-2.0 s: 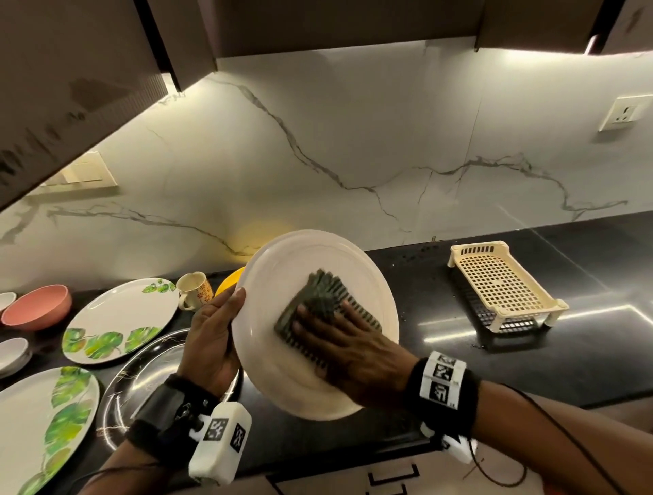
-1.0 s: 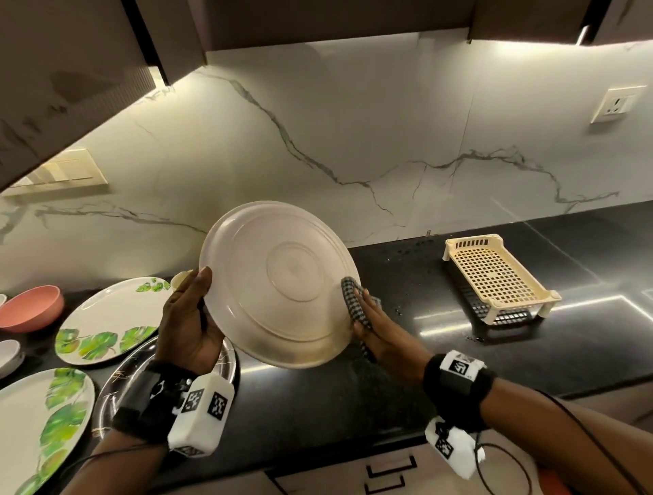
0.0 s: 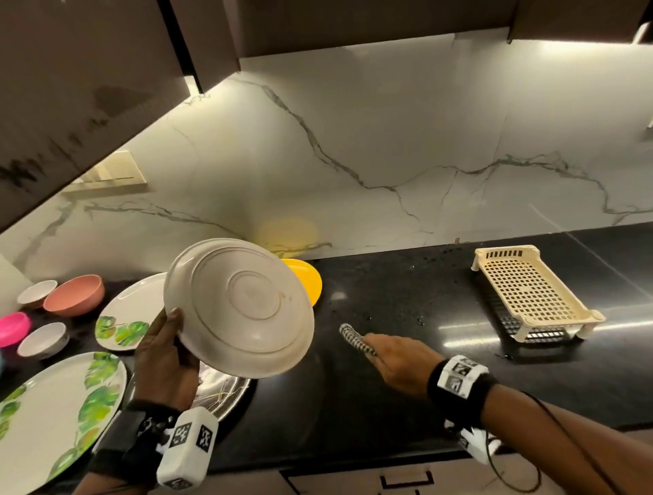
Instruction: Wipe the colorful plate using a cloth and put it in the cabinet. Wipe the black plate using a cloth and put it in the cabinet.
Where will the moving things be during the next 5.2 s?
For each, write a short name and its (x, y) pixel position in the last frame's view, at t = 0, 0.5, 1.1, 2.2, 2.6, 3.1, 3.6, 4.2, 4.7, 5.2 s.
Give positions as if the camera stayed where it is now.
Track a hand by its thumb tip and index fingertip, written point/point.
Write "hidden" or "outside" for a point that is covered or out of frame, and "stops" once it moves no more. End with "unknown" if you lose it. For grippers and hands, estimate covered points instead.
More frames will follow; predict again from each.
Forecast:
plate with off-white ringed underside: (240, 307) (220, 352) (125, 446) outside outside outside outside outside outside outside
checkered cloth: (356, 340) (358, 388) hidden hidden hidden hidden hidden hidden hidden hidden
left hand: (176, 313)/(183, 298) (140, 367)/(143, 347) outside unknown
right hand: (368, 353)/(364, 353) (347, 417)/(348, 383) (267, 412)/(220, 379) outside outside outside outside outside outside outside

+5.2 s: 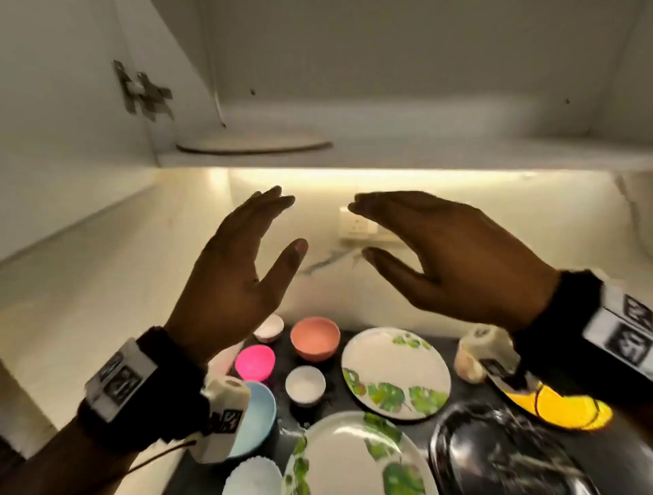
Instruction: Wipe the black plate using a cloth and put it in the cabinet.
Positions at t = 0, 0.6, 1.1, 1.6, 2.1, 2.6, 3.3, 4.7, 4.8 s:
checkered cloth: hidden outside outside outside outside outside (620, 484) (572, 430) (589, 451)
black marble-patterned plate: (508, 459) (508, 459) (508, 459) (508, 459) (533, 490) (524, 478) (532, 439) (557, 439) (542, 429)
left hand: (298, 245)/(290, 200) (511, 444)/(492, 403) outside outside outside outside/(491, 492) (503, 485)/(487, 449) (522, 471)/(507, 434) (508, 469)/(496, 430)
right hand: (373, 250)/(357, 206) outside outside outside outside outside outside (548, 486)/(509, 432) outside/(529, 465)

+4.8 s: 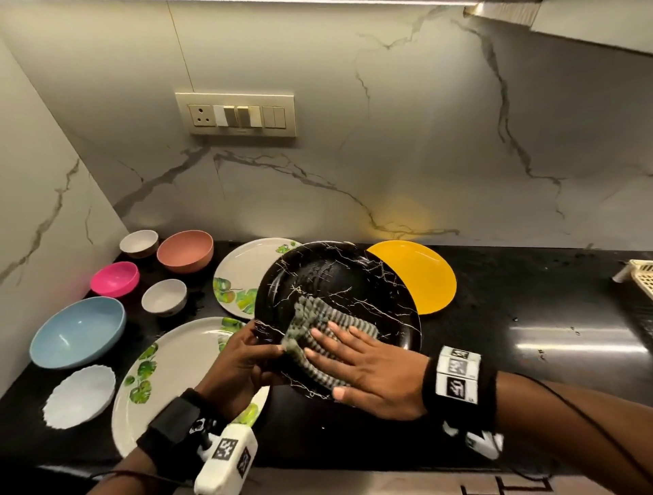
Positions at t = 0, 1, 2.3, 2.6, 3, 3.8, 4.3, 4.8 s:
checkered cloth: (322, 335) (323, 258) (362, 279) (303, 304) (303, 329) (378, 308) (456, 284) (373, 243)
black marble-patterned plate: (338, 318) (348, 334) (342, 323) (335, 316) (325, 304) (314, 307) (338, 283) (343, 323)
left hand: (287, 355)/(293, 323) (297, 357)/(303, 322) (285, 339)/(291, 317) (275, 324)/(285, 310) (261, 309)/(276, 314) (236, 284)/(263, 289) (240, 294)/(261, 278) (270, 305)/(287, 283)
right hand: (336, 390)/(310, 350) (321, 292)/(309, 257) (357, 332)/(347, 285) (300, 367)/(285, 310) (311, 394)/(287, 340) (399, 325)/(383, 312) (427, 275)/(416, 257) (361, 271)/(352, 230)

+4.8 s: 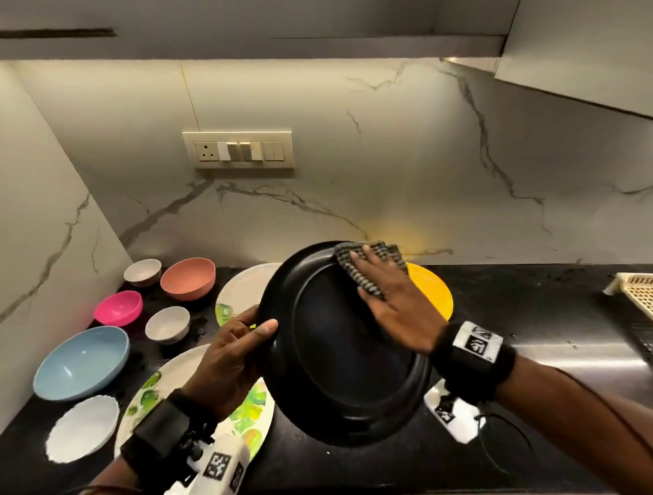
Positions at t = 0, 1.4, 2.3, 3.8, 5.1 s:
checkered cloth: (369, 264) (332, 348) (311, 315) (350, 400) hidden
black marble-patterned plate: (344, 342) (310, 330) (323, 328) (289, 295) (180, 266)
left hand: (274, 326)/(290, 304) (237, 307)/(254, 299) (260, 305)/(276, 290) (239, 295)/(246, 280) (53, 293)/(85, 271)
right hand: (359, 291)/(350, 253) (349, 400)/(322, 360) (324, 362)/(298, 324) (360, 362)/(344, 372) (315, 276)/(304, 232)

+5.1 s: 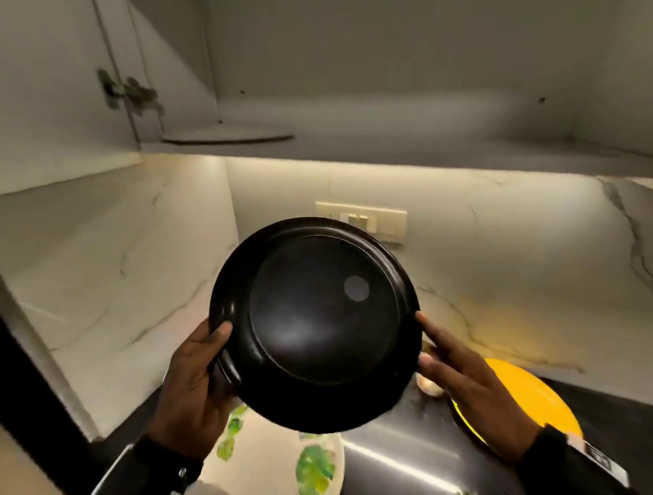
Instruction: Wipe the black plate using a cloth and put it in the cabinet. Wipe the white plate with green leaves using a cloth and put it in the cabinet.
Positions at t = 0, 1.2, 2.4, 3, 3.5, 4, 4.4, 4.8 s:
checkered cloth: hidden hidden hidden hidden (328, 466) outside outside (429, 475)
black marble-patterned plate: (315, 324) (140, 102) (189, 120) (185, 117) (174, 145) hidden hidden hidden
left hand: (224, 320)/(241, 306) (81, 107)/(54, 78) (195, 142)/(203, 123) (196, 143)/(189, 107) (193, 296)/(199, 264) (231, 439)/(237, 409) (284, 465)/(285, 435) (269, 486)/(269, 455)
right hand: (418, 359)/(412, 313) (250, 138)/(199, 97) (221, 137)/(218, 134) (215, 134)/(202, 124) (247, 281)/(247, 252) outside/(374, 456) outside (438, 491)/(445, 494)

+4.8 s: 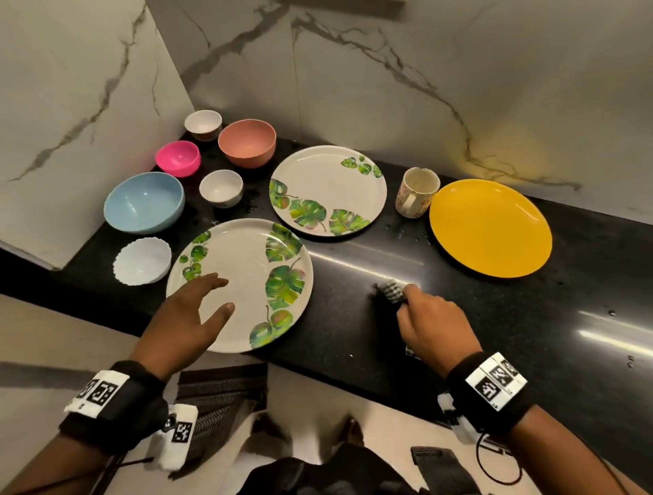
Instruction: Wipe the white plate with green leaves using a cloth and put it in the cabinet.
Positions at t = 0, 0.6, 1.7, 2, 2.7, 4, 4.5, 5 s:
checkered cloth: (396, 298) (278, 274) (234, 255) (209, 300) (173, 285) (76, 237) (166, 288) (196, 231)
white plate with green leaves: (240, 285) (240, 285) (249, 267) (240, 250) (243, 249) (244, 232) (225, 211) (222, 206)
left hand: (231, 309)/(229, 283) (178, 323)/(163, 311) (184, 303)/(183, 268) (171, 291)/(170, 256) (169, 279)/(167, 242) (163, 260)/(156, 214) (138, 237)/(144, 212) (118, 199)/(153, 200)
right hand: (403, 306)/(409, 308) (318, 252)/(302, 247) (240, 286)/(232, 248) (253, 334)/(217, 300) (234, 320)/(199, 284) (172, 274)/(149, 229) (236, 324)/(199, 279) (277, 233)/(257, 207)

